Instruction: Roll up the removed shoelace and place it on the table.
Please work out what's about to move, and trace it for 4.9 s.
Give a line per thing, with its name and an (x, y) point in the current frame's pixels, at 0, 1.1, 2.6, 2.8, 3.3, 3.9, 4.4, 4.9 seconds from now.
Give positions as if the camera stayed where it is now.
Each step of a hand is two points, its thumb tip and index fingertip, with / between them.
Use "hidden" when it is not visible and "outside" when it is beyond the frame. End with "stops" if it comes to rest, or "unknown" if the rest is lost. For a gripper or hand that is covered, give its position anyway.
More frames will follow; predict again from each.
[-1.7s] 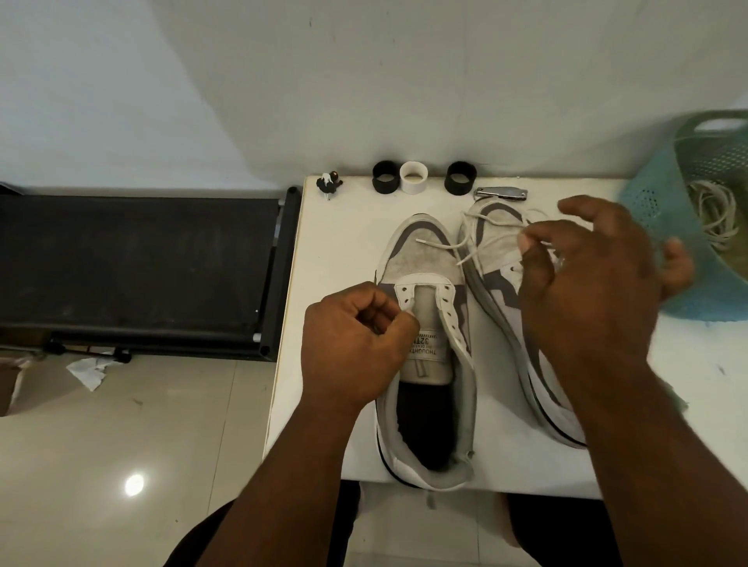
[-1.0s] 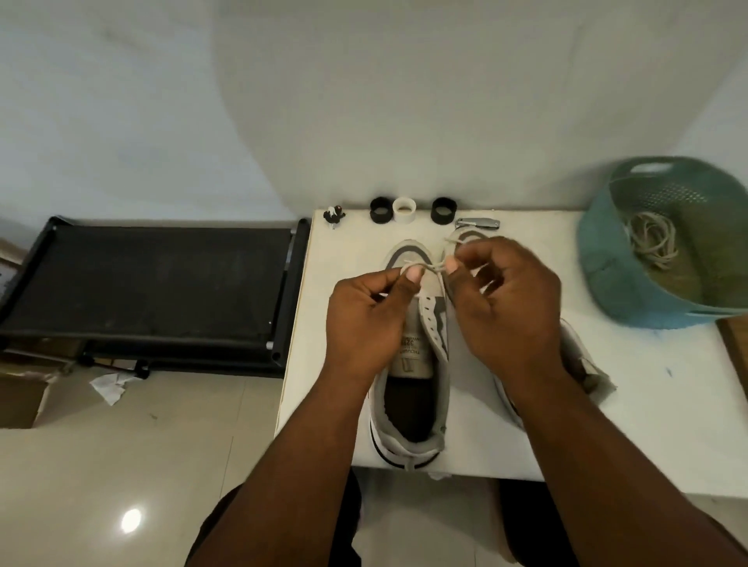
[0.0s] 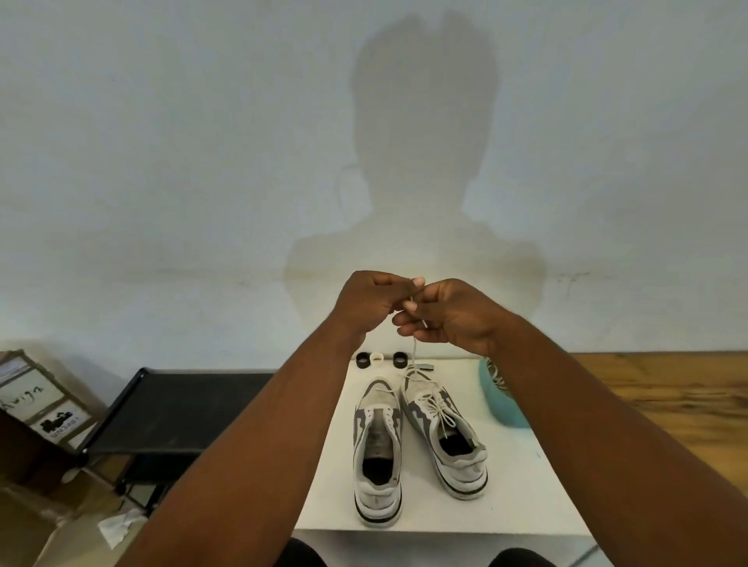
white shoelace: (415, 313) (413, 273) (421, 269) (429, 238) (422, 273) (430, 277) (435, 259) (428, 281)
left hand: (422, 278)/(417, 296) (423, 230)/(411, 256) (427, 196)/(406, 232) (417, 229)/(411, 260) (430, 205)/(418, 244) (438, 229)/(421, 259) (425, 249)/(429, 264) (407, 275)/(414, 287)
right hand: (405, 303)/(396, 310) (410, 273)/(393, 279) (422, 269)/(404, 272) (434, 225)/(413, 225) (427, 263)/(403, 271) (429, 264)/(410, 272) (437, 248)/(415, 252) (429, 271)/(411, 275)

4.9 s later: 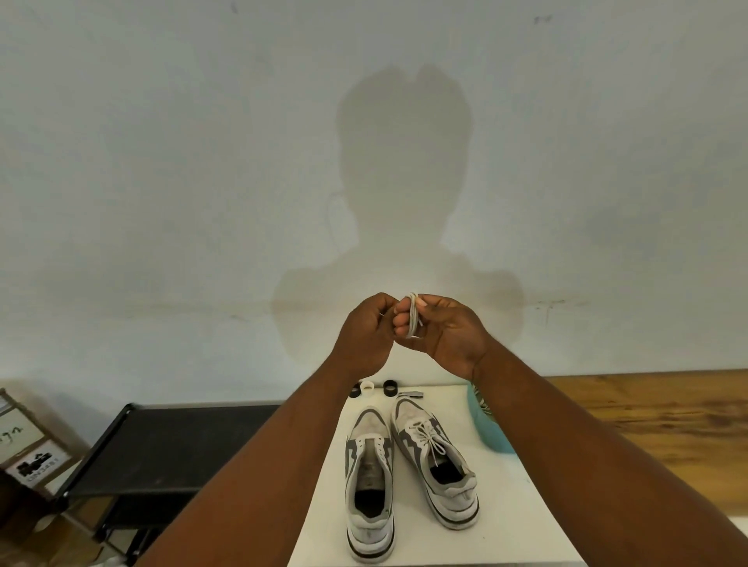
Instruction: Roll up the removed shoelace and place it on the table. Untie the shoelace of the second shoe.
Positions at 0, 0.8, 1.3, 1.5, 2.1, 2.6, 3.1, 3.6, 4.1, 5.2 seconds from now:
white and grey sneaker: (369, 478) (369, 478) (369, 478) (369, 478) (369, 478) (369, 478) (366, 472) (336, 461) (338, 455) (338, 455)
white and grey sneaker: (436, 459) (436, 459) (436, 459) (436, 459) (436, 459) (436, 459) (436, 459) (436, 459) (433, 457) (411, 471)
white shoelace: (413, 316) (392, 340) (365, 361) (348, 381) (328, 415) (327, 412) stops
white shoelace: (429, 438) (429, 438) (429, 438) (429, 438) (429, 438) (429, 438) (429, 438) (429, 438) (422, 435) (405, 442)
left hand: (393, 310)/(400, 321) (379, 329)/(376, 342) (352, 351)/(349, 365) (336, 374)/(337, 387) (317, 416)/(316, 424) (322, 414)/(316, 419) (375, 477)/(350, 457) (325, 467)/(324, 458) (415, 447)/(400, 430) (403, 459)/(403, 439)
right hand: (413, 306)/(396, 310) (400, 322)/(388, 337) (365, 353)/(370, 354) (348, 375)/(354, 376) (331, 407)/(332, 411) (343, 398)/(350, 398) (374, 459)/(383, 472) (336, 456)/(347, 454) (422, 419)/(427, 410) (400, 438)/(405, 447)

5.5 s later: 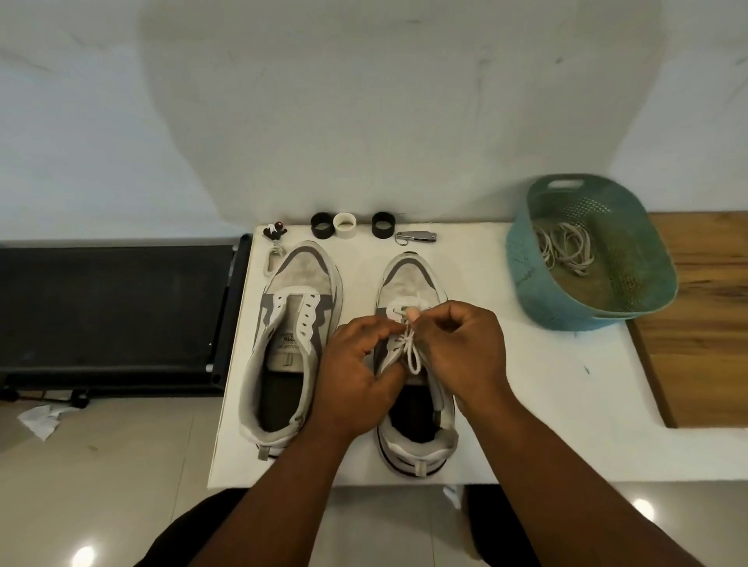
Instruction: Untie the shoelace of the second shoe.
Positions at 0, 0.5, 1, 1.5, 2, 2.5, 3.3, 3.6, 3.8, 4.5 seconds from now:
white shoelace: (406, 344) (417, 328) (408, 341) (410, 330) (408, 324) (419, 328) (417, 332) (419, 321) (412, 324) (411, 322)
left hand: (400, 355)/(405, 323) (398, 358)/(405, 329) (409, 344)/(407, 333) (412, 345)/(413, 345) (370, 320)/(361, 299) (385, 316)/(379, 301) (404, 351)/(414, 324) (413, 334)/(416, 323) (392, 322)/(395, 312) (377, 309)/(376, 297)
right hand: (409, 310)/(414, 324) (490, 253)/(493, 240) (406, 350)/(414, 345) (422, 323)/(411, 331) (447, 296)/(451, 319) (483, 285)/(485, 264) (426, 357)/(429, 332) (425, 344)/(437, 344) (431, 341)/(439, 347) (433, 338)/(435, 346)

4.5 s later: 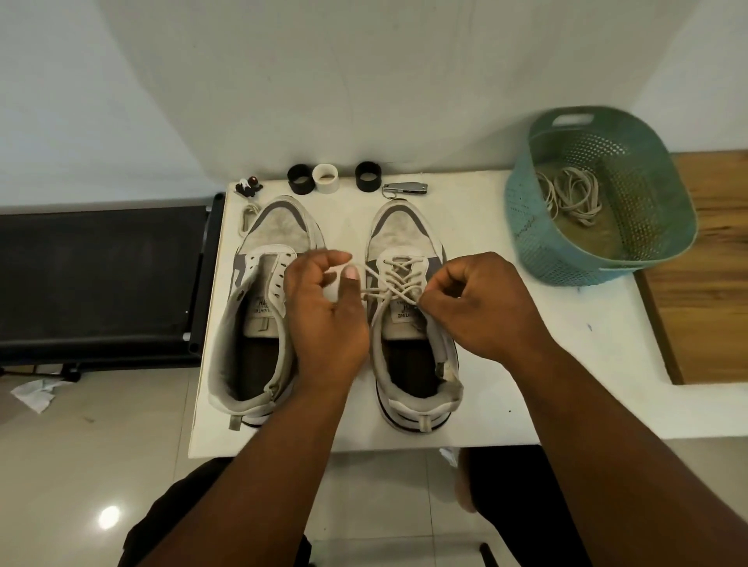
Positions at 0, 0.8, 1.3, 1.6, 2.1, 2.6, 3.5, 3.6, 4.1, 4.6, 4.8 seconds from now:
white shoelace: (395, 278) (395, 277) (395, 279) (398, 270) (408, 276) (410, 276) (392, 274) stops
left hand: (357, 265)/(355, 251) (399, 303)/(387, 294) (380, 294)/(376, 300) (375, 294)/(375, 299) (373, 297)/(374, 301) (407, 294)/(407, 264) (349, 247)/(346, 249) (386, 271)/(377, 240) (334, 253)/(331, 250) (396, 293)/(386, 266) (399, 288)/(371, 250)
right hand: (421, 296)/(423, 304) (403, 306)/(396, 290) (398, 294)/(387, 266) (390, 309)/(389, 298) (445, 255)/(443, 256) (414, 293)/(423, 283) (425, 293)/(433, 297) (423, 292)/(432, 297) (428, 291)/(435, 296) (404, 290)/(402, 280) (405, 289)/(407, 281)

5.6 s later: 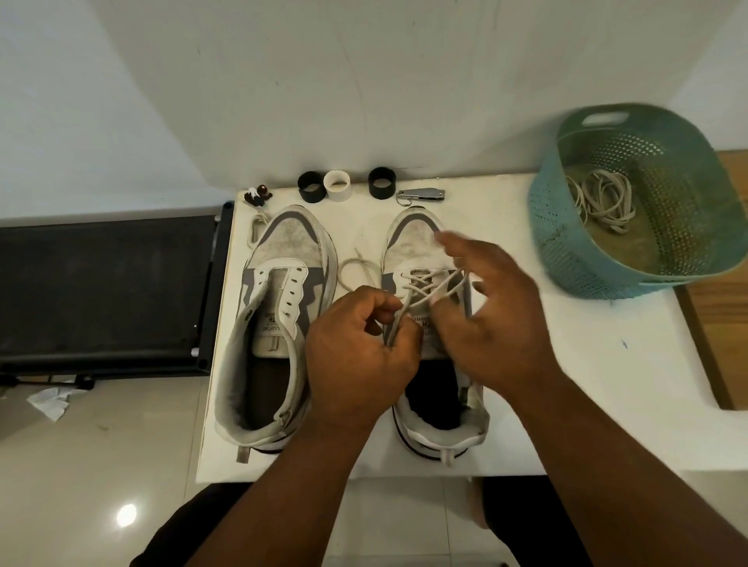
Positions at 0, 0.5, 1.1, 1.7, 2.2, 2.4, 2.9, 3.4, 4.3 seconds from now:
white shoelace: (428, 285) (431, 288) (435, 283) (428, 286) (429, 291) (426, 290) (429, 289) (428, 291) (411, 291)
left hand: (407, 309)/(400, 303) (397, 306)/(394, 305) (396, 310)/(393, 306) (399, 311)/(401, 299) (415, 311)/(416, 276) (418, 302)/(416, 285) (429, 311)/(425, 284) (428, 314)/(420, 267) (388, 278)/(388, 277)
right hand: (435, 296)/(428, 250) (489, 250)/(484, 245) (499, 265)/(503, 270) (459, 279)/(457, 277) (416, 315)/(440, 302) (425, 320)/(442, 314) (443, 306)/(450, 314) (445, 308)/(450, 316) (446, 309)/(455, 318)

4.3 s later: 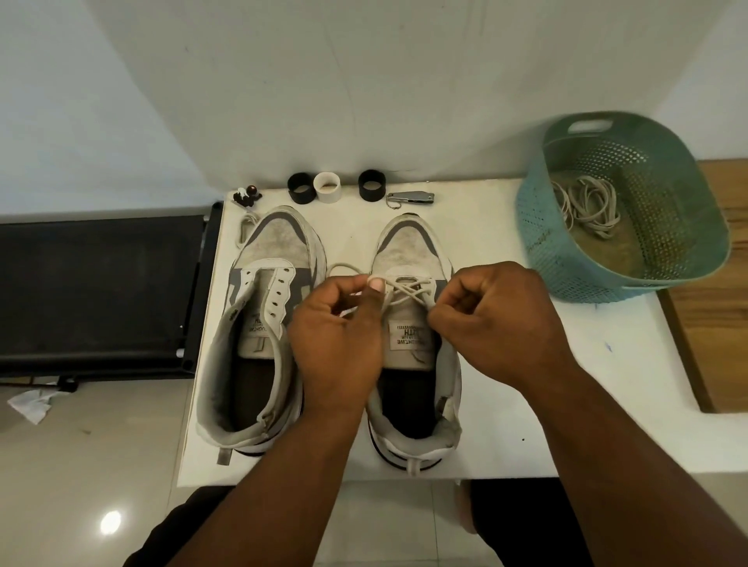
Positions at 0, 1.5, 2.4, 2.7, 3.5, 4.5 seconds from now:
white and grey sneaker: (411, 339) (409, 338) (408, 338) (408, 339) (423, 355) (420, 355)
white shoelace: (397, 292) (417, 286) (402, 277) (413, 282) (431, 303) (404, 303)
left hand: (374, 279)/(374, 278) (378, 313)/(374, 315) (381, 312)/(375, 316) (378, 316)/(374, 316) (401, 301)/(408, 286) (378, 279)/(381, 292)
right hand: (432, 311)/(440, 319) (469, 256)/(470, 262) (389, 310)/(396, 284) (420, 284)/(427, 275) (471, 274)/(462, 277) (430, 317)/(439, 326)

